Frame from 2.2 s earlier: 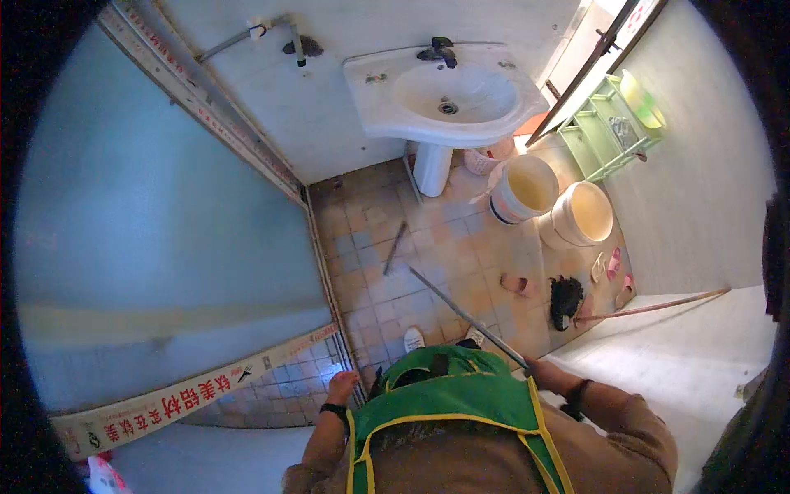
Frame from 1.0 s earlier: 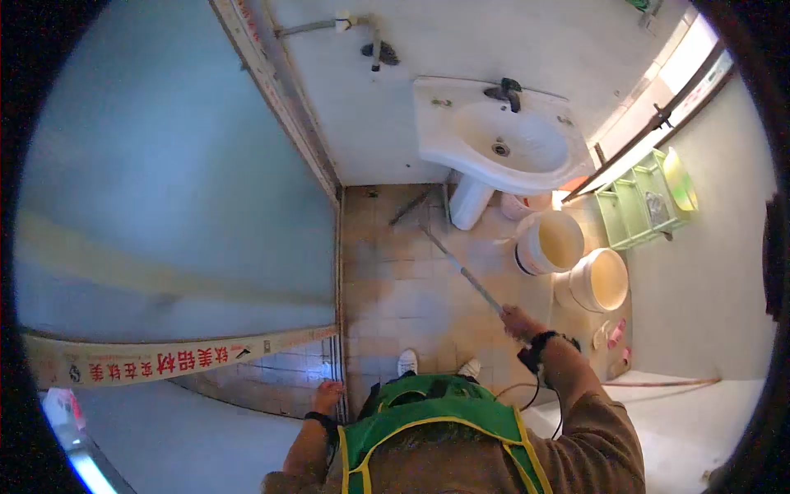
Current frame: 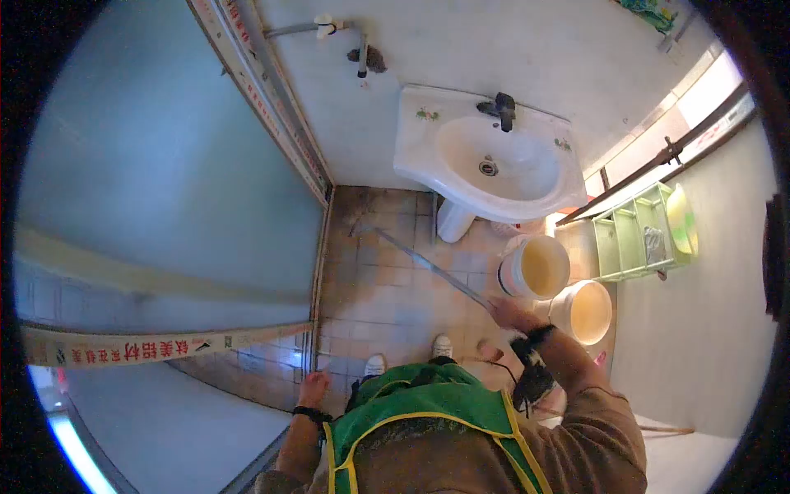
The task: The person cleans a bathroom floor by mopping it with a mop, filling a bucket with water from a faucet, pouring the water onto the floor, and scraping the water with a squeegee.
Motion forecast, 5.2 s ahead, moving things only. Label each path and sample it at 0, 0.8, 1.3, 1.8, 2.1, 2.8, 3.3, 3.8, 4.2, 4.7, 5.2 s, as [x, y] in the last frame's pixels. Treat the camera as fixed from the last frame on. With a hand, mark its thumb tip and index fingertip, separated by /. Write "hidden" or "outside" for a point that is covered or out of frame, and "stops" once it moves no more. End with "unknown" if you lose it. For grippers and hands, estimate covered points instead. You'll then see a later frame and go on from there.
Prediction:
long-handled floor squeegee: [412, 254] [435, 265] [415, 321] [392, 355] [364, 313] [345, 424] [359, 362] [314, 269] [352, 299] [342, 271] [341, 233]
left hand: [323, 375]/[326, 381] [382, 363]/[382, 368] [325, 411]/[327, 413] [320, 400]/[323, 403] [307, 405]/[310, 410] [407, 393]/[401, 388] [374, 357]/[369, 355] [380, 260]/[376, 262] [379, 310]/[380, 303] [403, 276]/[401, 274] [399, 236]/[397, 237]
right hand: [489, 312]/[491, 309] [496, 321]/[494, 318] [481, 371]/[483, 369] [472, 401]/[469, 390] [420, 378]/[418, 365] [433, 417]/[414, 408] [369, 341]/[377, 347] [345, 246]/[367, 249] [366, 263]/[384, 263] [396, 228]/[413, 233] [391, 195]/[404, 205]

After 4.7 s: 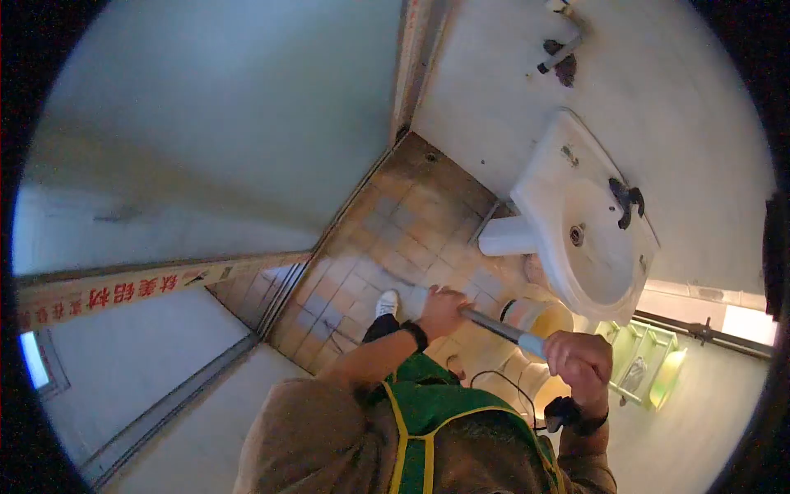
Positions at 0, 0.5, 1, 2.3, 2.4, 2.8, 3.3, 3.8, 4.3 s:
long-handled floor squeegee: [422, 293] [438, 238] [507, 284] [441, 407] [431, 389] [457, 339] [431, 315] [543, 376] [479, 368]
left hand: [464, 311]/[462, 307] [479, 262]/[474, 259] [505, 290]/[505, 287] [418, 397]/[425, 401] [410, 366]/[418, 371] [419, 369]/[422, 368] [413, 309]/[416, 309] [501, 385]/[503, 382] [448, 353]/[450, 350]
right hand: [558, 361]/[563, 370] [556, 291]/[558, 308] [553, 380]/[555, 386] [433, 493]/[433, 492] [424, 476]/[425, 475] [428, 492]/[428, 483] [433, 427]/[431, 420] [517, 461]/[509, 457] [486, 461]/[484, 458]

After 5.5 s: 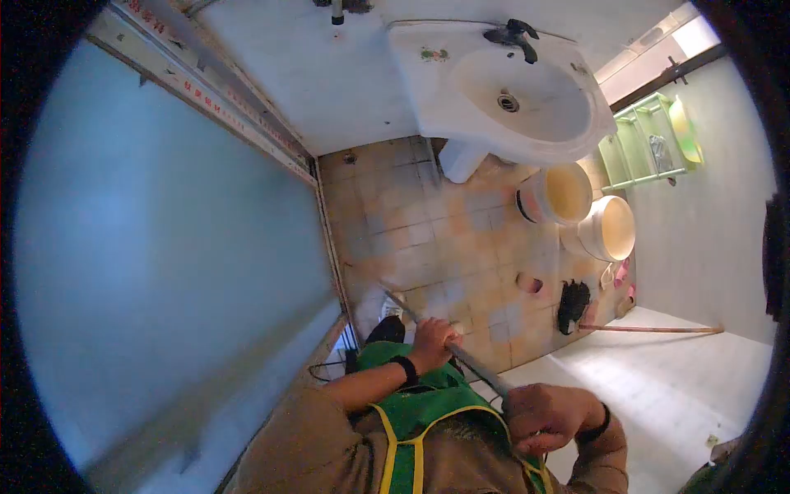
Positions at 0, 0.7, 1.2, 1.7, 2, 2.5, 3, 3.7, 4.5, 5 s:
long-handled floor squeegee: [413, 315] [428, 319] [450, 344] [449, 350] [428, 323] [474, 370] [498, 351] [488, 305] [497, 325] [411, 332]
left hand: [458, 343]/[451, 344] [420, 352]/[409, 339] [332, 424]/[324, 424] [280, 482]/[240, 469] [254, 473]/[246, 472] [256, 469]/[251, 465] [267, 441]/[253, 431] [251, 459]/[238, 448] [246, 448]/[233, 438] [260, 458]/[251, 451]
right hand: [523, 451]/[523, 446] [546, 436]/[550, 418] [526, 420]/[526, 413] [524, 431]/[523, 425] [488, 393]/[492, 387] [542, 436]/[542, 428] [527, 409]/[526, 405] [524, 366]/[522, 361] [515, 383]/[514, 378] [382, 310]/[391, 309]

